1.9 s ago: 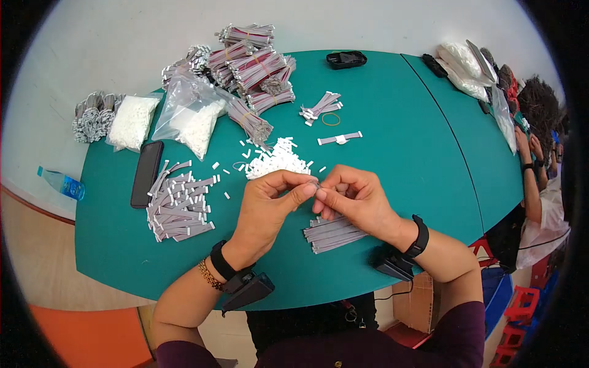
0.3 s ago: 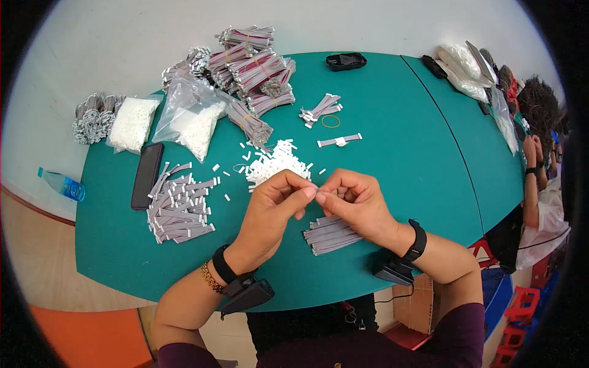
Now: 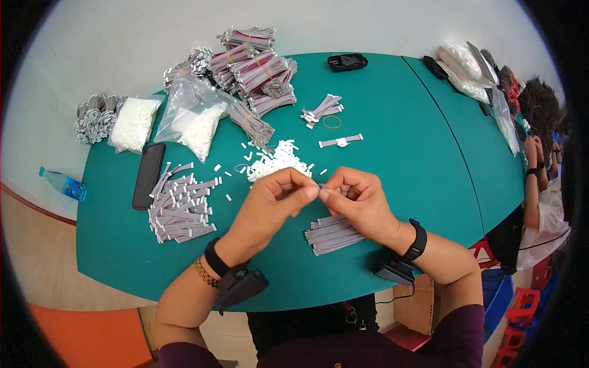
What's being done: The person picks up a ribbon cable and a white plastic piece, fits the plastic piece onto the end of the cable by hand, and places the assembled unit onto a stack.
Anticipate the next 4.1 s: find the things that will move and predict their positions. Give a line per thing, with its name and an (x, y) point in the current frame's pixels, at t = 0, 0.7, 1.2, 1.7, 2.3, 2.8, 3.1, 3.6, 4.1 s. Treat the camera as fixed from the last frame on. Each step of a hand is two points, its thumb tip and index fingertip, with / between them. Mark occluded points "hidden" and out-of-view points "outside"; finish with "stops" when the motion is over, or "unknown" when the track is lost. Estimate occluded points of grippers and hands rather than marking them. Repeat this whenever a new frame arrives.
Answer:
grey ribbon cable: (327, 190) (334, 186) (337, 185) (337, 186) (338, 184) (338, 188) (336, 192) stops
white plastic connector: hidden (285, 182) (309, 185) (316, 191) (313, 185) (312, 188) (313, 191) stops
left hand: (314, 191)/(315, 192) (286, 187)/(287, 177) (304, 192)/(301, 185) (314, 200)/(310, 189) (307, 188)/(308, 183) (306, 188)/(315, 184) (307, 189)/(315, 185) stops

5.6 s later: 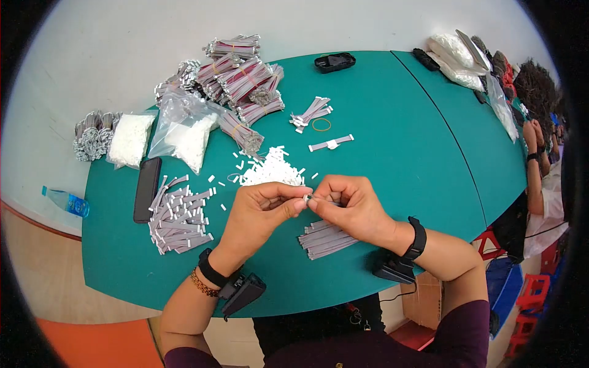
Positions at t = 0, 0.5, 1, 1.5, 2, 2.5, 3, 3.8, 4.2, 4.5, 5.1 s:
grey ribbon cable: (328, 201) (326, 201) (323, 199) (322, 198) (319, 199) (319, 203) (318, 203) (318, 214) stops
white plastic connector: (306, 198) (306, 200) (306, 197) (305, 195) hidden hidden hidden (301, 199) (302, 199) (303, 200) (321, 183)
left hand: (303, 203)/(307, 191) (304, 204)/(308, 194) (303, 201)/(309, 189) (301, 198)/(308, 186) (300, 195)/(303, 189) (301, 195)/(303, 191) (302, 195)/(303, 193) (296, 194)/(300, 203) stops
right hand: (312, 205)/(322, 211) (313, 204)/(318, 210) (313, 201)/(316, 209) (313, 200)/(315, 207) (311, 196)/(309, 205) (309, 200)/(309, 201) (311, 198)/(311, 202) (312, 200)/(313, 205) (311, 201)/(313, 206) stops

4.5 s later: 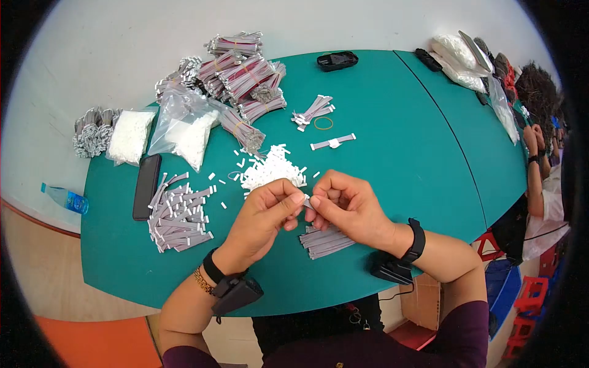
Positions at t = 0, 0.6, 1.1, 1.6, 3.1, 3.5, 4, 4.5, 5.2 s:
grey ribbon cable: (318, 211) (319, 211) (303, 173) (317, 203) (318, 212) (319, 203) (324, 192) stops
white plastic connector: (306, 199) (323, 182) (337, 169) (325, 222) hidden hidden hidden hidden hidden
white plastic connector: hidden hidden hidden hidden hidden hidden hidden (266, 206) (302, 200)
left hand: (300, 195)/(300, 205) (305, 200)/(303, 204) (276, 174)/(274, 176) (306, 194)/(304, 186) (304, 196)/(303, 193) (301, 194)/(301, 194) (296, 195)/(297, 185) (263, 209)/(260, 203) (299, 204)/(300, 201)
right hand: (314, 201)/(318, 206) (313, 203)/(316, 209) (321, 175)/(322, 176) (316, 191)/(314, 192) (311, 201)/(310, 205) (310, 195)/(308, 201) (316, 194)/(319, 197) stops

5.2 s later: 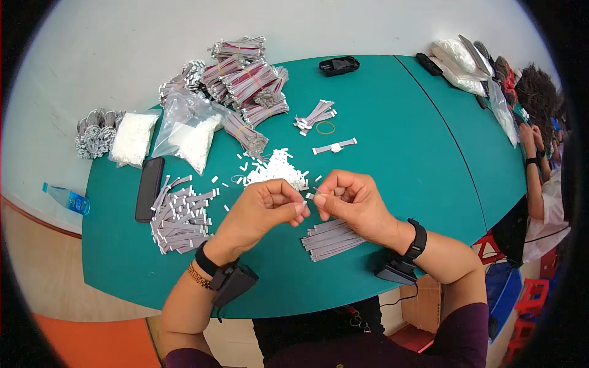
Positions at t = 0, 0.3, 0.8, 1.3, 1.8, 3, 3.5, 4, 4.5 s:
white plastic connector: (305, 203) (307, 209) (299, 191) (304, 196) (305, 197) hidden (307, 199) stops
left hand: (301, 207)/(303, 204) (311, 211)/(311, 205) (296, 191)/(303, 185) (301, 196)/(308, 188) (300, 196)/(307, 191) unknown

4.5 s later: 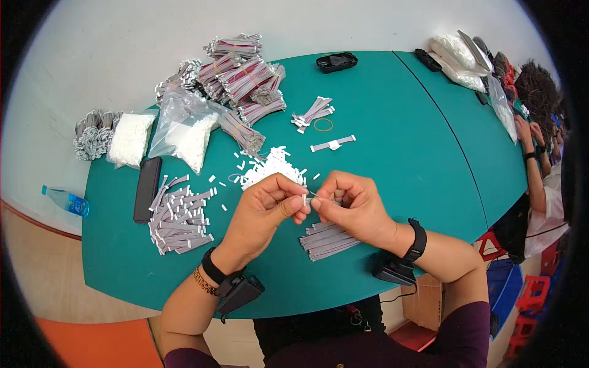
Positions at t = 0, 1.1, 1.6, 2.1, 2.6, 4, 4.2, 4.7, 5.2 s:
grey ribbon cable: (325, 200) (326, 199) (324, 203) (326, 206) (324, 204) (323, 205) (322, 207) (323, 204) (320, 215)
left hand: (301, 198)/(303, 194) (305, 204)/(306, 193) (302, 206)/(305, 194) (303, 209)/(306, 197) (302, 207)/(304, 196) (303, 198)/(302, 195) (304, 198)/(303, 195) (306, 198)/(307, 193) (301, 196)/(302, 206)
right hand: (314, 203)/(323, 205) (315, 202)/(324, 206) (312, 207)/(316, 214) (314, 209)/(315, 216) (312, 207)/(312, 215) (315, 200)/(311, 207) (314, 202)/(313, 205) (316, 198)/(317, 201) (315, 203)/(315, 209)

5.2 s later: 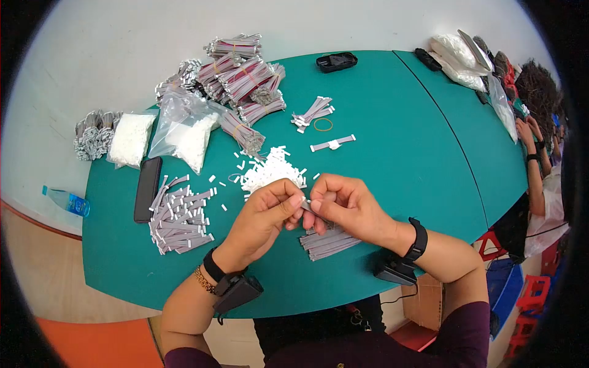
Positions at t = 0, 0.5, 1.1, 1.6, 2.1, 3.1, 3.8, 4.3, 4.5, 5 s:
grey ribbon cable: (319, 214) (319, 216) (319, 214) (319, 213) (319, 216) (295, 187) (226, 198) (163, 218) hidden hidden
white plastic connector: (304, 201) (305, 203) (305, 203) (306, 202) (294, 194) (270, 179) (199, 190) hidden hidden hidden
left hand: (300, 196)/(301, 206) (302, 198)/(301, 208) (301, 197)/(300, 208) (301, 198)/(301, 208) (306, 204)/(302, 210) (271, 173)/(270, 175) (200, 186)/(198, 186) (154, 224)/(151, 220) (209, 212)/(206, 207) (256, 214)/(255, 205)
right hand: (314, 203)/(315, 209) (312, 204)/(315, 210) (313, 203)/(315, 209) (312, 203)/(317, 208) (311, 209)/(316, 214) (313, 188)/(315, 201) (314, 216)/(319, 212) (333, 225)/(334, 218) stops

